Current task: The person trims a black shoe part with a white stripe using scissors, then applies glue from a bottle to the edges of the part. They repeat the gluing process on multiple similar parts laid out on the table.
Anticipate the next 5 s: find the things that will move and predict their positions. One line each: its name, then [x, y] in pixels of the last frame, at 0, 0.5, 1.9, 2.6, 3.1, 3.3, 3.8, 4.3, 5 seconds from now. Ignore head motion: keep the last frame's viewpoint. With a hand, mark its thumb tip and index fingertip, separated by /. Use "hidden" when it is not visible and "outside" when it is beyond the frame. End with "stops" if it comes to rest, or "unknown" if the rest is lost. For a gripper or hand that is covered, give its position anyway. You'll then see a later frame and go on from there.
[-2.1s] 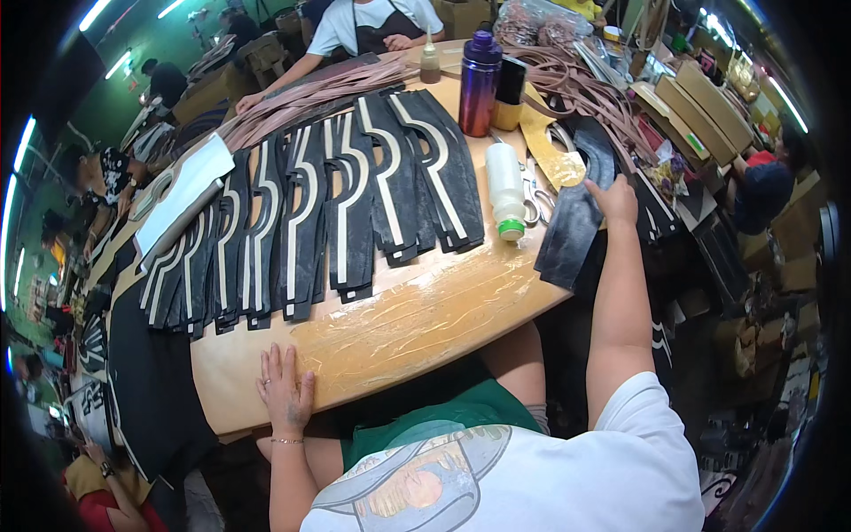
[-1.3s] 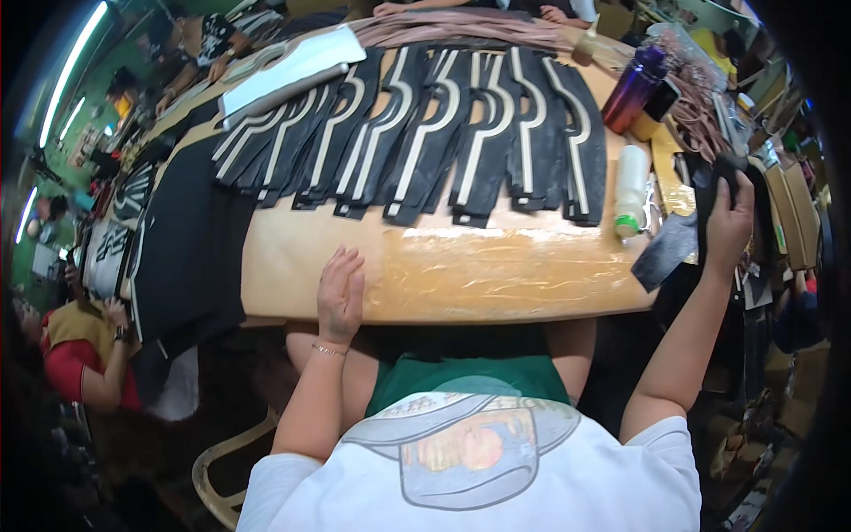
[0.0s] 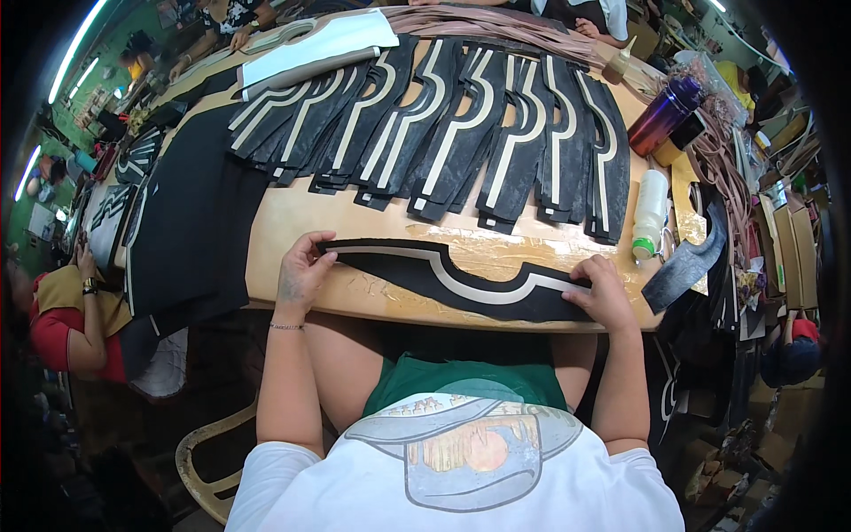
black shoe part with white stripe: [472, 291] [467, 291] [466, 281] [467, 277] [476, 292] [476, 290] [491, 299] [494, 298] [487, 295]
left hand: [336, 255]/[333, 234] [337, 248]/[334, 236] [337, 252]/[330, 239] [338, 250]/[333, 237] [312, 227]/[308, 202] [316, 131]/[303, 108] [489, 291]/[486, 257] [486, 291]/[484, 258] [485, 290]/[482, 269]
right hand: [568, 293]/[578, 274] [455, 263]/[457, 257] [470, 265]/[471, 264] [485, 261]/[487, 262] [537, 276]/[545, 290] [529, 279]/[541, 282] [526, 284]/[538, 288] stops

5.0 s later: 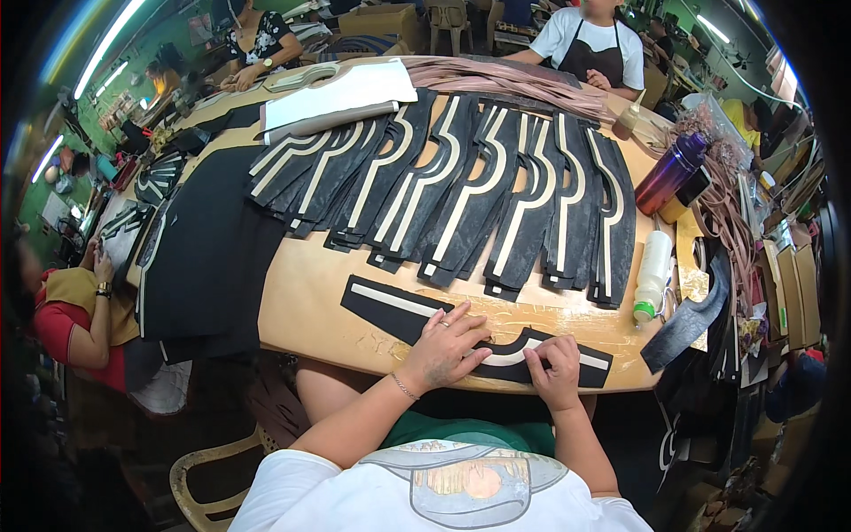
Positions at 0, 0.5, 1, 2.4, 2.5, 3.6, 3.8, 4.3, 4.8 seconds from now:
left hand: [488, 355]/[487, 335] [480, 352]/[482, 336] [481, 350]/[482, 337] [482, 348]/[483, 337] [482, 348]/[482, 337] [501, 349]/[550, 374] [499, 358]/[542, 373] [485, 361]/[519, 369] [482, 389]/[547, 418]
right hand: [528, 352]/[540, 358] [526, 353]/[538, 359] [525, 353]/[538, 359] [524, 353]/[537, 359] [524, 353]/[537, 359] [515, 377]/[486, 400] [517, 383]/[488, 400] [498, 389]/[482, 398] [482, 421]/[448, 442]

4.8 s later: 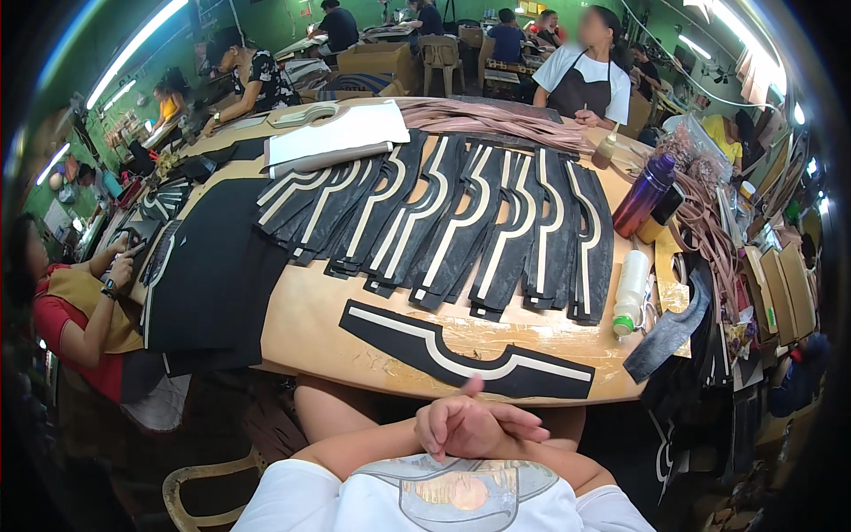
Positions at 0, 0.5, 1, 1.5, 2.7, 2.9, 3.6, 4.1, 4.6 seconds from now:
black shoe part with white stripe: [463, 370] [463, 370] [463, 370] [463, 370] [468, 372] [467, 373] [479, 377] [471, 378] [471, 375]
left hand: [466, 393]/[529, 419] [472, 412]/[503, 433] [423, 367]/[481, 389] [329, 529]/outside [365, 310]/[348, 299] [366, 313]/[352, 304] [368, 347]/[363, 332] [365, 349]/[357, 340] [464, 415]/[472, 386]
right hand: [466, 420]/[437, 442] [476, 396]/[438, 433] [487, 394]/[450, 415] [586, 394]/[562, 383] [577, 381]/[597, 372] [575, 383]/[594, 374] [604, 353]/[615, 336] [481, 369]/[483, 363] [480, 369]/[481, 365]

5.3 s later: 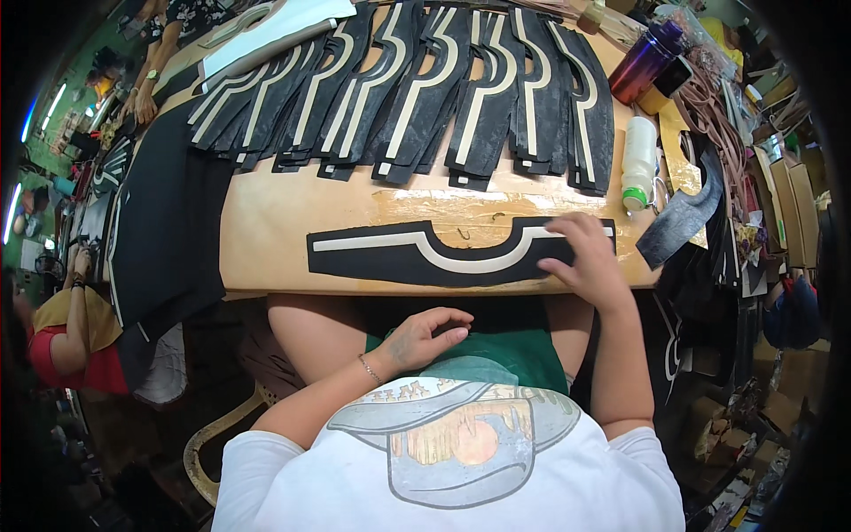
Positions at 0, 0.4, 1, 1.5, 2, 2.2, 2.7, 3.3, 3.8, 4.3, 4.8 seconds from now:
black shoe part with white stripe: [468, 266] [470, 266] [385, 264] [409, 273] [404, 270] [414, 258] [445, 273] [442, 271] [432, 263] [432, 261] [439, 270]
large metal scissors: [660, 176] [660, 176] [660, 176] [664, 185] [707, 214] [681, 235] [529, 320] [499, 334] [494, 336] [502, 341] [503, 345]
left hand: [465, 337]/[471, 323] [458, 314]/[469, 305] [408, 289]/[412, 255] [414, 308]/[416, 266] [417, 304]/[411, 243] [417, 272]/[408, 212] [430, 252]/[398, 198] [421, 238]/[391, 206] [415, 229]/[383, 198] [406, 221]/[380, 191] [421, 231]/[396, 198]
right hand: [547, 254]/[562, 238] [529, 250]/[542, 231] [658, 196]/[661, 192] [656, 188]/[657, 191] [682, 229]/[681, 228] [657, 281]/[644, 272] [544, 380]/[540, 348] [498, 383]/[505, 352] [493, 376]/[501, 348] [499, 376]/[505, 347] [502, 376]/[498, 347]

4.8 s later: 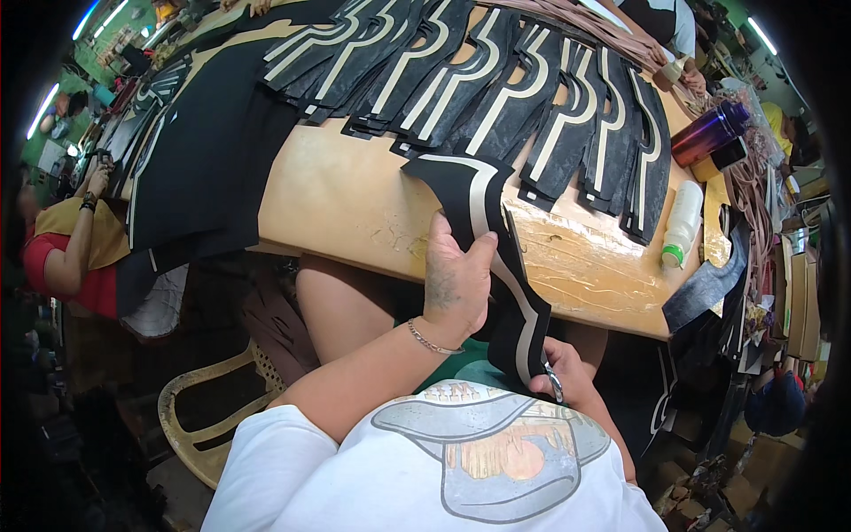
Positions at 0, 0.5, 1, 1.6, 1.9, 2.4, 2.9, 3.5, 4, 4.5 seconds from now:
black shoe part with white stripe: [503, 275] [504, 278] [504, 275] [510, 276] [479, 281] [466, 284] [499, 276] [497, 293] [465, 284] [493, 234]
large metal scissors: [545, 359] [548, 361] [546, 359] [552, 355] [547, 323] [574, 300] [540, 294] [539, 362] [549, 321] [607, 313]
left hand: [496, 233]/[479, 195] [494, 232]/[477, 196] [496, 233]/[479, 194] [497, 243]/[501, 221] [471, 216]/[489, 222] [479, 223]/[495, 215] [492, 230]/[497, 198] [485, 237]/[492, 210] [438, 230]/[469, 208] [482, 214]/[484, 185]
right hand: [529, 389]/[525, 361] [526, 386]/[531, 365] [523, 384]/[532, 369] [529, 372]/[529, 358] [541, 371]/[553, 366] [583, 367]/[571, 349] [564, 385]/[519, 350] [530, 394]/[506, 352] [555, 393]/[542, 364] [582, 391]/[595, 365]

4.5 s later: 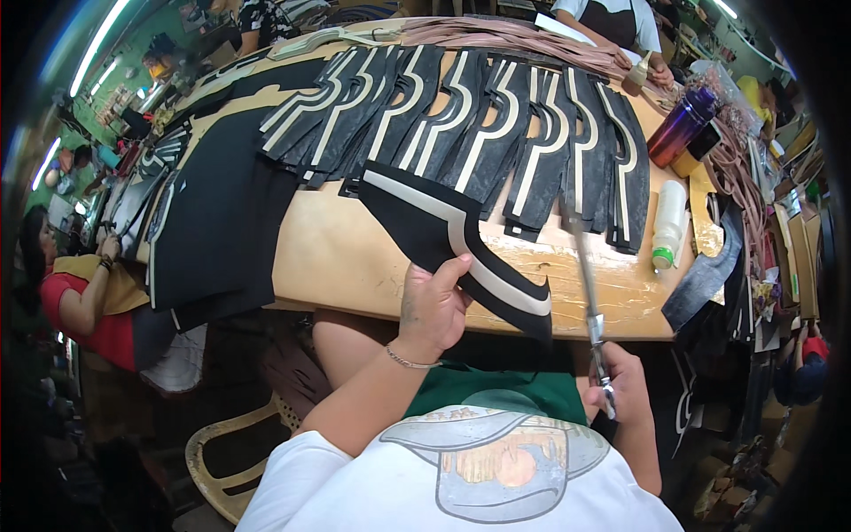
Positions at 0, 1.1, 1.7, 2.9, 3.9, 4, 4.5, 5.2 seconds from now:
black shoe part with white stripe: [479, 273] hidden [488, 300] [438, 321] [450, 352] [498, 320] [536, 314] [528, 318]
large metal scissors: [594, 326] [537, 340] [535, 342] [639, 315] [687, 238] stops
right hand: [582, 402]/[597, 376] [522, 401]/[560, 386] [521, 409]/[559, 388] [616, 329]/[624, 335] [549, 372]/[532, 332] [601, 339]/[593, 308] [621, 294]/[626, 275] [546, 275]/[547, 265]

